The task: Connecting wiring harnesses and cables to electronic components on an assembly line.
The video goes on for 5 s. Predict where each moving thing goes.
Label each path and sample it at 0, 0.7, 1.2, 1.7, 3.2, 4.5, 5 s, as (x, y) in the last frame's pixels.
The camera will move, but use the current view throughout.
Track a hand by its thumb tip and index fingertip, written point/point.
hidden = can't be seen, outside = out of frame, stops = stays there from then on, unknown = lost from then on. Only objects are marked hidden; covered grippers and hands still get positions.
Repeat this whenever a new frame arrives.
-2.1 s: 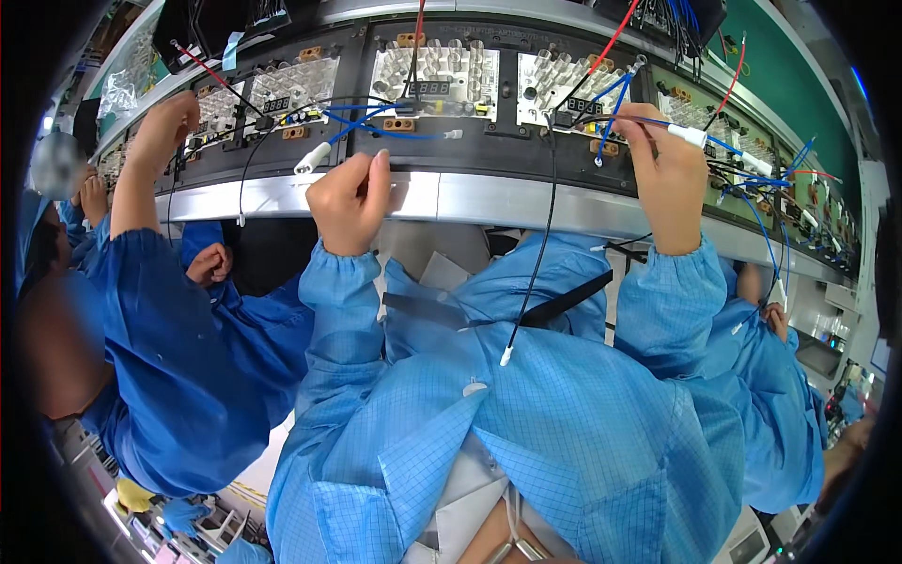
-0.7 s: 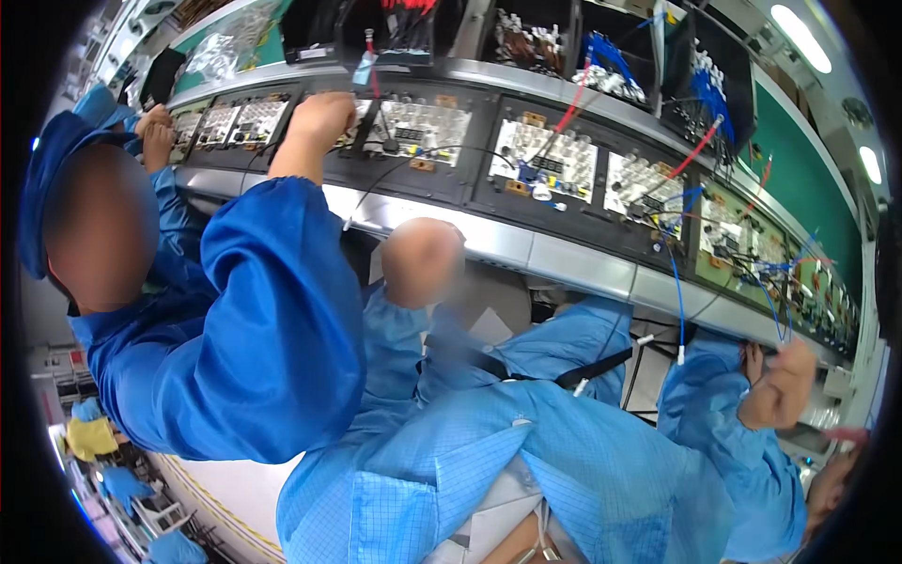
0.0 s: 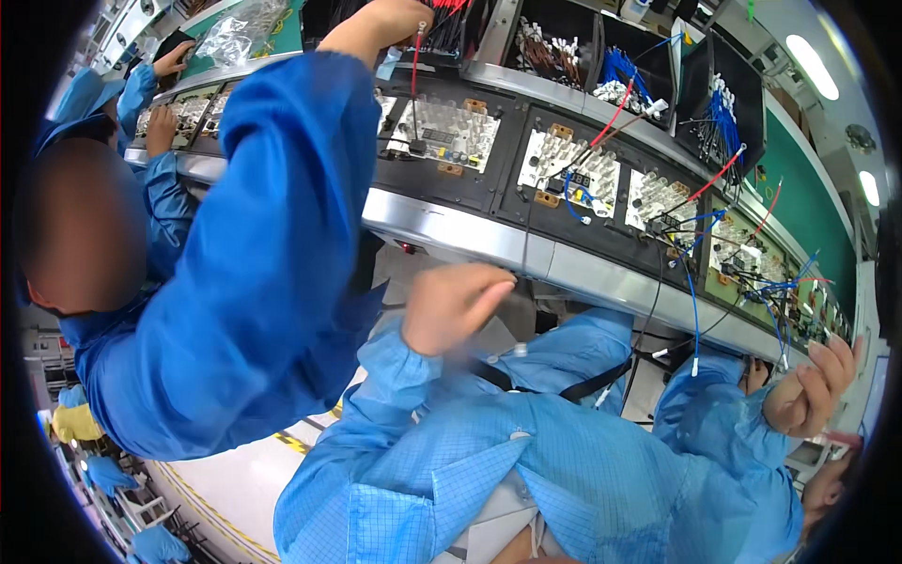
brown wire with white connector: hidden hidden hidden hidden (510, 345) (311, 107) (312, 119)
brown wire with white connector: hidden hidden hidden hidden (576, 333) (757, 407) (761, 406)
left hand: (498, 282)/(499, 272) (501, 199)/(489, 219) (518, 227)/(502, 241) (503, 231)/(488, 249) (574, 362)/(588, 342) (321, 113)/(321, 110) (313, 118)/(314, 115)
right hand: (803, 373)/(805, 369) outside (587, 77)/(600, 72) (554, 80)/(560, 72) (574, 350)/(566, 339) (731, 382)/(717, 349) (732, 379)/(716, 348)

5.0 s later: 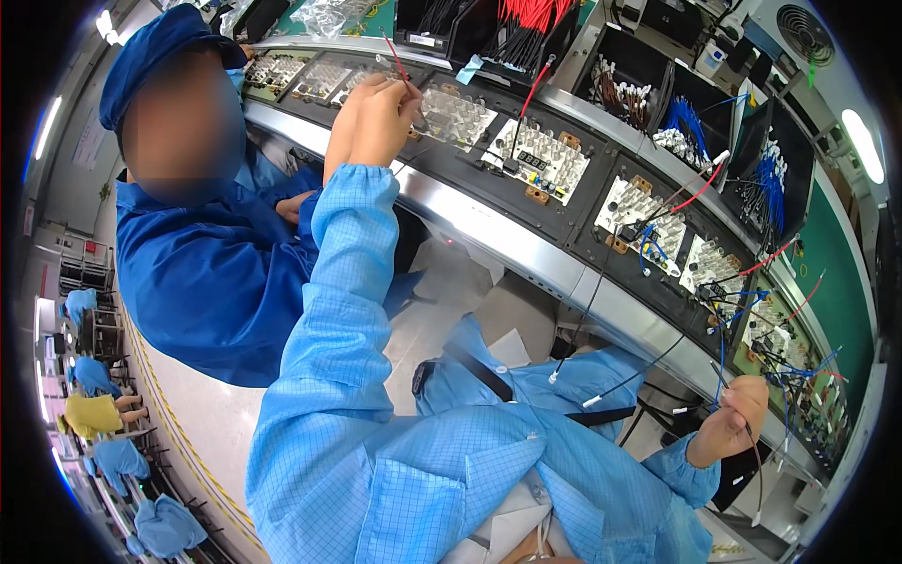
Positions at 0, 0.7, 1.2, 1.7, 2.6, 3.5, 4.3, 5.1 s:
brown wire with white connector: (755, 451) (800, 462) (803, 96) (596, 139) (564, 139) (552, 196) stops
left hand: (413, 101)/(414, 99) (429, 100)/(428, 99) (420, 115)/(418, 111) (398, 239)/(393, 214) (397, 228)/(398, 215) (473, 288)/(484, 285) (534, 284)/(533, 280) (543, 282)/(541, 281)
right hand: (735, 426)/(727, 397) (790, 446)/(789, 430) (716, 117)/(696, 119) (559, 166)/(553, 162) (550, 162)/(553, 158) (720, 72)/(709, 62) (690, 143)/(697, 146) (708, 129)/(710, 139)

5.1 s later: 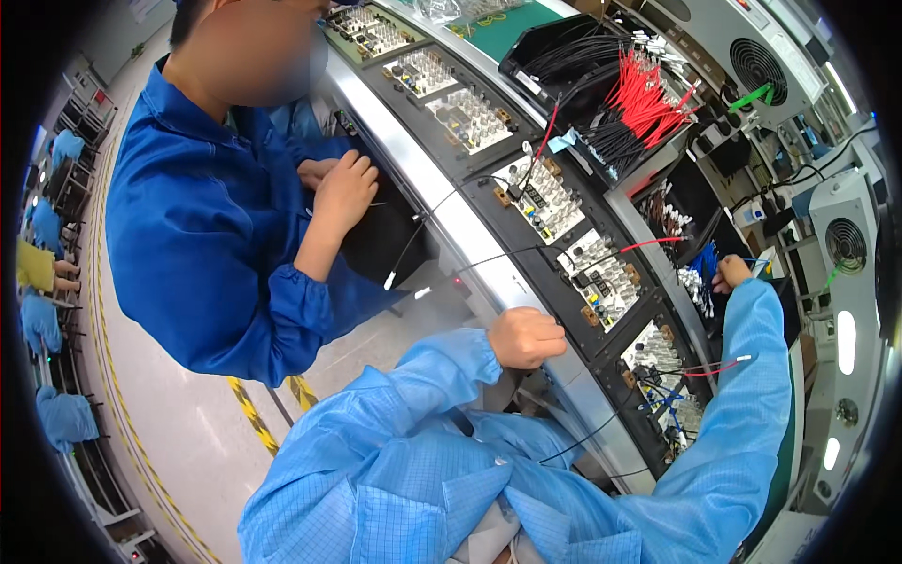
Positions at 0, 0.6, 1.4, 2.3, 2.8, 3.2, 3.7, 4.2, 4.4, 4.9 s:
branched blue wire harness: hidden hidden hidden hidden (718, 230) (733, 227) (792, 226) (569, 523) (555, 519) (548, 521)
branched blue wire harness: hidden hidden hidden hidden (719, 236) (733, 232) (794, 228) (572, 533) (560, 525) (552, 530)
left hand: (546, 351)/(547, 350) (546, 342)/(550, 343) (535, 325)/(543, 323) (529, 328)/(540, 327) (533, 322)/(536, 320) (538, 322)/(538, 322) (542, 318)/(537, 323) (572, 487)/(594, 495) (540, 495)/(554, 492) (528, 478)/(543, 478)
right hand: (718, 262)/(716, 270) (700, 257)/(702, 269) (747, 229)/(749, 234) (706, 221)/(713, 222) (726, 211)/(728, 214) (751, 208)/(748, 212) (824, 230)/(822, 224) (573, 542)/(576, 537) (548, 513)/(562, 515) (547, 524)/(558, 524)

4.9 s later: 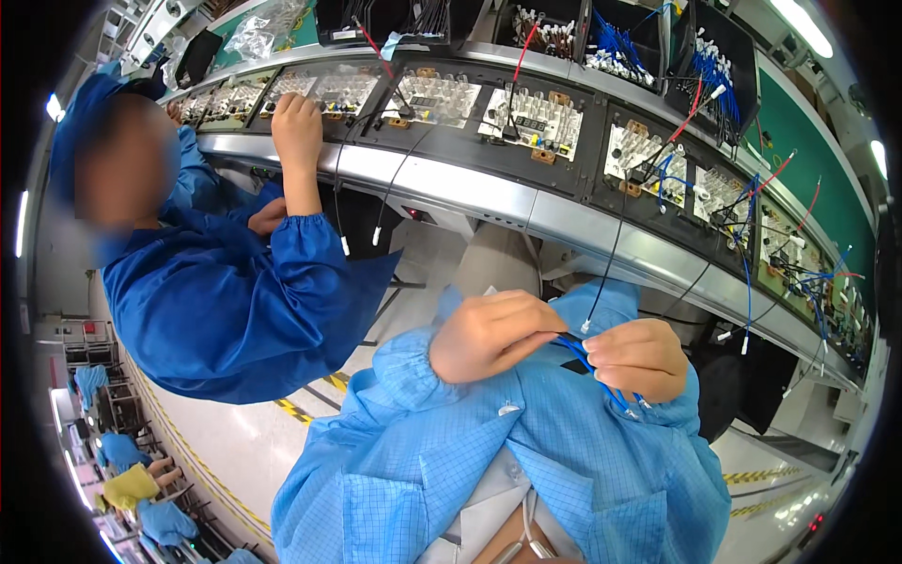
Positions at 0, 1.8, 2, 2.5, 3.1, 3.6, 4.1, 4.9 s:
branched blue wire harness: (595, 372) (612, 246) (435, 166) (338, 94) (396, 91) (403, 89) (406, 79) (416, 82)
branched blue wire harness: (606, 381) (658, 246) (686, 264) (688, 291) (673, 288) (672, 287) (673, 285) (696, 224)
left hand: (548, 337)/(559, 326) (523, 223)/(553, 212) (404, 145)/(426, 130) (356, 110)/(363, 90) (413, 110)/(414, 102) (418, 111)/(422, 98) (418, 107)/(417, 102) (428, 104)/(427, 103)
right hand: (591, 376)/(594, 367) (584, 255)/(591, 238) (634, 275)/(644, 256) (635, 296)/(645, 280) (622, 296)/(633, 278) (617, 295)/(629, 277) (615, 295)/(628, 277) (662, 252)/(661, 241)

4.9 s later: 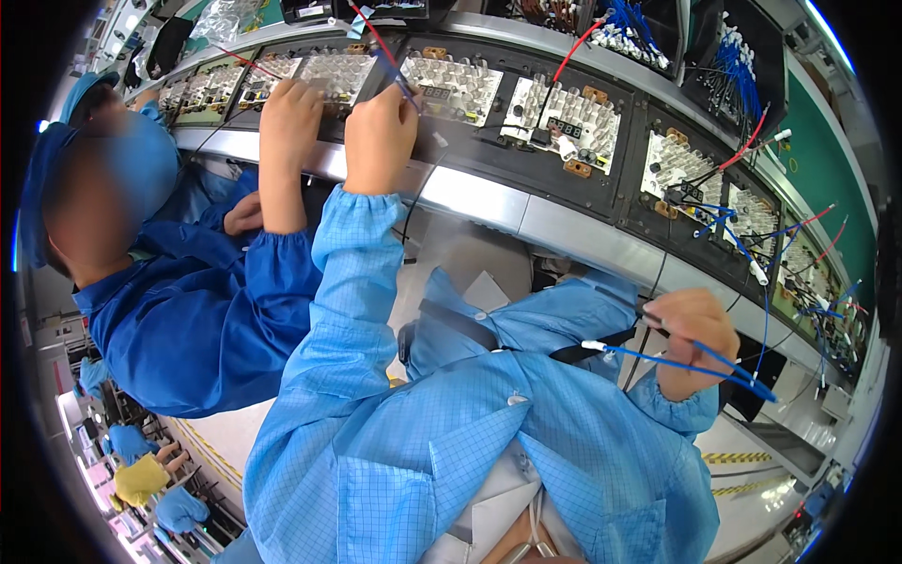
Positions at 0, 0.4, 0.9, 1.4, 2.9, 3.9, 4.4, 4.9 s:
branched blue wire harness: (400, 83) (415, 92) (429, 99) stops
branched blue wire harness: (710, 367) (695, 169) (632, 125) (613, 125) (597, 128) stops
blue and black wire with white connector: hidden hidden hidden hidden hidden (775, 19) outside (405, 74)
blue and black wire with white connector: hidden hidden hidden hidden hidden (779, 29) (775, 10) (734, 162)
left hand: (415, 101)/(415, 98) (426, 122)/(422, 104) (455, 204)/(453, 156) (490, 226)/(508, 212) (519, 311)/(530, 304) (453, 348)/(480, 336) (571, 123)/(585, 19) (443, 110)/(441, 90)
right hand: (666, 349)/(667, 327) (659, 155)/(646, 149) (615, 132)/(609, 131) (614, 143)/(608, 133) (703, 63)/(712, 77) (772, 8)/(765, 12) unknown

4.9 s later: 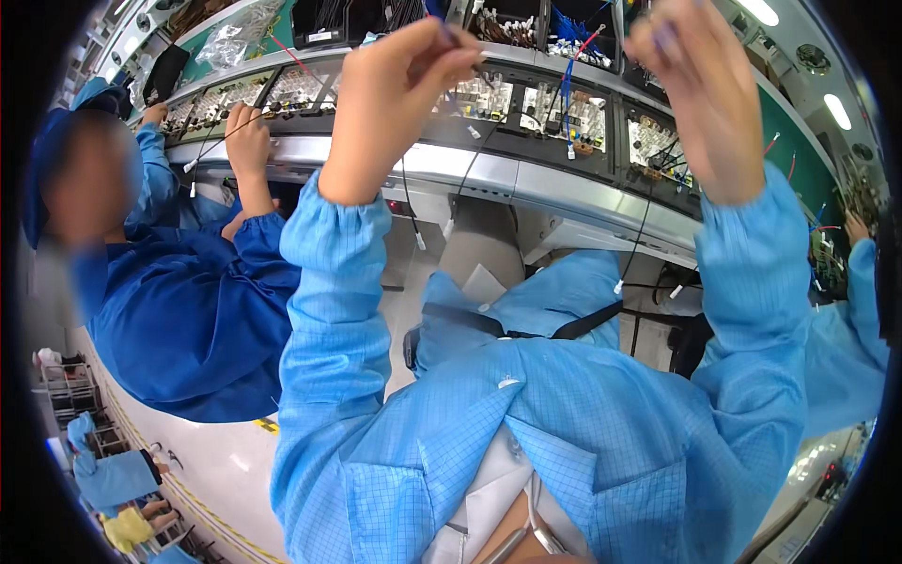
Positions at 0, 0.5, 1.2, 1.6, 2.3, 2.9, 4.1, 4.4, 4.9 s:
blue and black wire with white connector: (445, 35) (483, 53) (494, 83) (494, 95) (495, 95) (500, 106) (516, 104) (529, 102) (529, 102)
blue and black wire with white connector: (662, 39) (688, 316) (755, 290) (774, 288) (778, 282) (774, 231) (641, 127) (644, 121) (668, 170)
left hand: (474, 57)/(469, 48) (471, 67)/(477, 57) (472, 89)/(471, 85) (473, 96)/(473, 92) (475, 101)/(482, 96) (478, 100)/(488, 98) (487, 118)/(498, 101) (439, 121)/(450, 104) (430, 161)/(436, 171)
right hand: (690, 12)/(666, 34) (665, 365)/(658, 363) (732, 317)/(721, 321) (759, 308)/(755, 309) (770, 279)/(763, 297) (743, 220)/(740, 226) (618, 120)/(617, 119) (622, 117)/(619, 116) (639, 152)/(636, 133)

